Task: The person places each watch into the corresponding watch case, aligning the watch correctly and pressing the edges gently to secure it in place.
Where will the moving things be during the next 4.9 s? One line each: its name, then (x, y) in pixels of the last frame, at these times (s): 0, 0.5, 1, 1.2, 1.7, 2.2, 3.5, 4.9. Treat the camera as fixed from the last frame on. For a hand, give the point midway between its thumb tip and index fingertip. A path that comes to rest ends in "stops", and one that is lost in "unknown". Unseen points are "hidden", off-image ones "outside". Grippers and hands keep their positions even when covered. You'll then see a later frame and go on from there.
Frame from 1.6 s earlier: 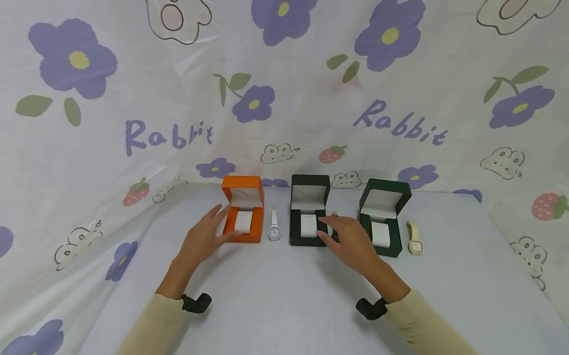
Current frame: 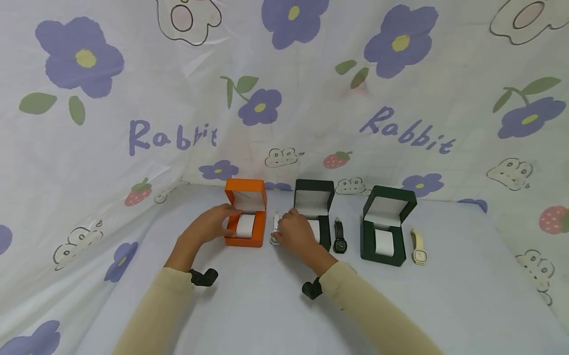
white watch: (276, 237) (274, 236) (272, 232) (273, 233) (272, 230) (278, 228) (297, 227) (305, 229)
white watch cushion: (245, 226) (246, 226) (246, 225) (246, 226) (246, 226) (245, 224) (258, 225) (290, 228)
left hand: (247, 220) (250, 222) (252, 223) (252, 223) (253, 223) (253, 220) (264, 222) (293, 224)
right hand: (282, 228) (281, 233) (280, 235) (280, 235) (280, 230) (281, 225) (296, 221) (301, 225)

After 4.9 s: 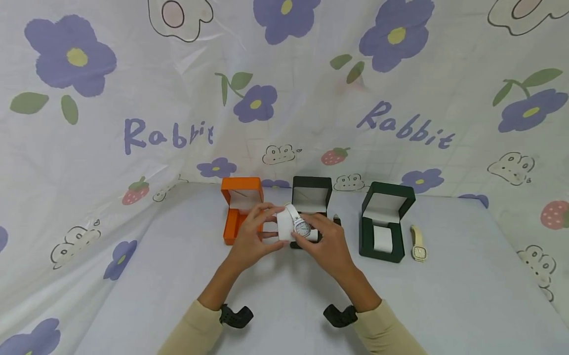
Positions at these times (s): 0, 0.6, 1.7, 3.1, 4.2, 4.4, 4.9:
right hand: (298, 222) (301, 224) (304, 233) stops

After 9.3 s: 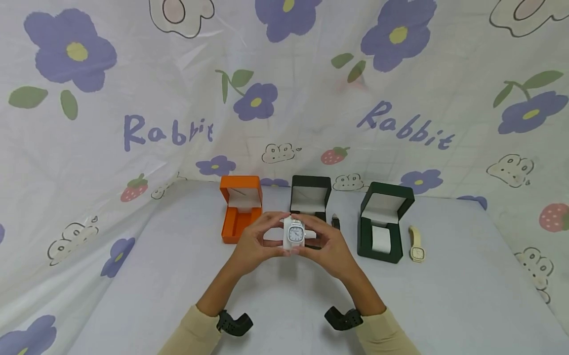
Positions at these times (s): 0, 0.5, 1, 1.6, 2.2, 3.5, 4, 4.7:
white watch: (295, 234) (295, 233) (291, 228) (291, 229) (292, 229) (274, 228) (263, 227) (250, 215)
white watch cushion: (293, 234) (293, 233) (290, 230) (291, 232) (291, 232) (273, 233) (262, 232) (249, 222)
left hand: (294, 227) (293, 227) (291, 224) (292, 225) (291, 225) (275, 226) (264, 225) (252, 216)
right hand: (296, 228) (296, 228) (300, 224) (300, 228) (298, 228) (283, 229) (273, 227) (260, 216)

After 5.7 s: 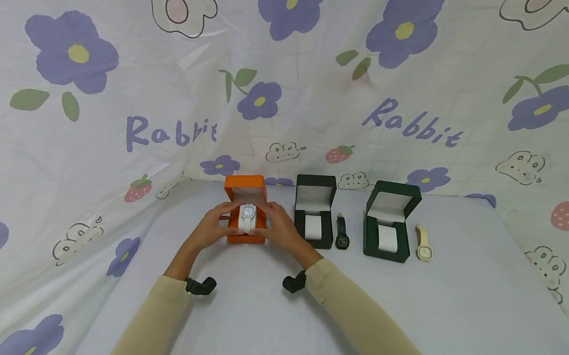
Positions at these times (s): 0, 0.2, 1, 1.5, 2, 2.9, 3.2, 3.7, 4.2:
white watch: (249, 212) (246, 213) (244, 213) (244, 215) (243, 216) (238, 229) stops
right hand: (259, 213) (258, 213) (257, 214) (258, 215) (258, 215) (266, 183) (266, 184) (262, 189) (259, 192)

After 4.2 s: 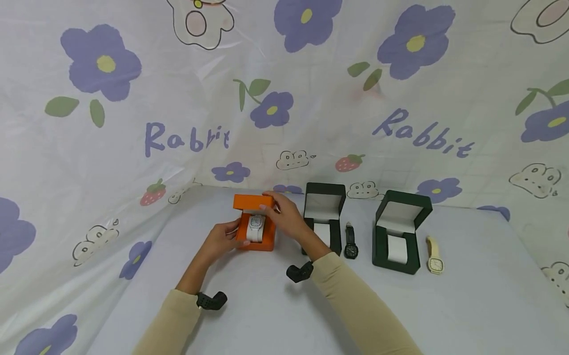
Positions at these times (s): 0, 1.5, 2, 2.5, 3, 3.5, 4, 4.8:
left hand: (255, 225) (255, 228) (256, 228) (255, 228) (255, 228) (254, 228) (250, 222) (264, 212)
right hand: (269, 197) (268, 214) (269, 218) (268, 221) (269, 224) (271, 226) (276, 223) (309, 222)

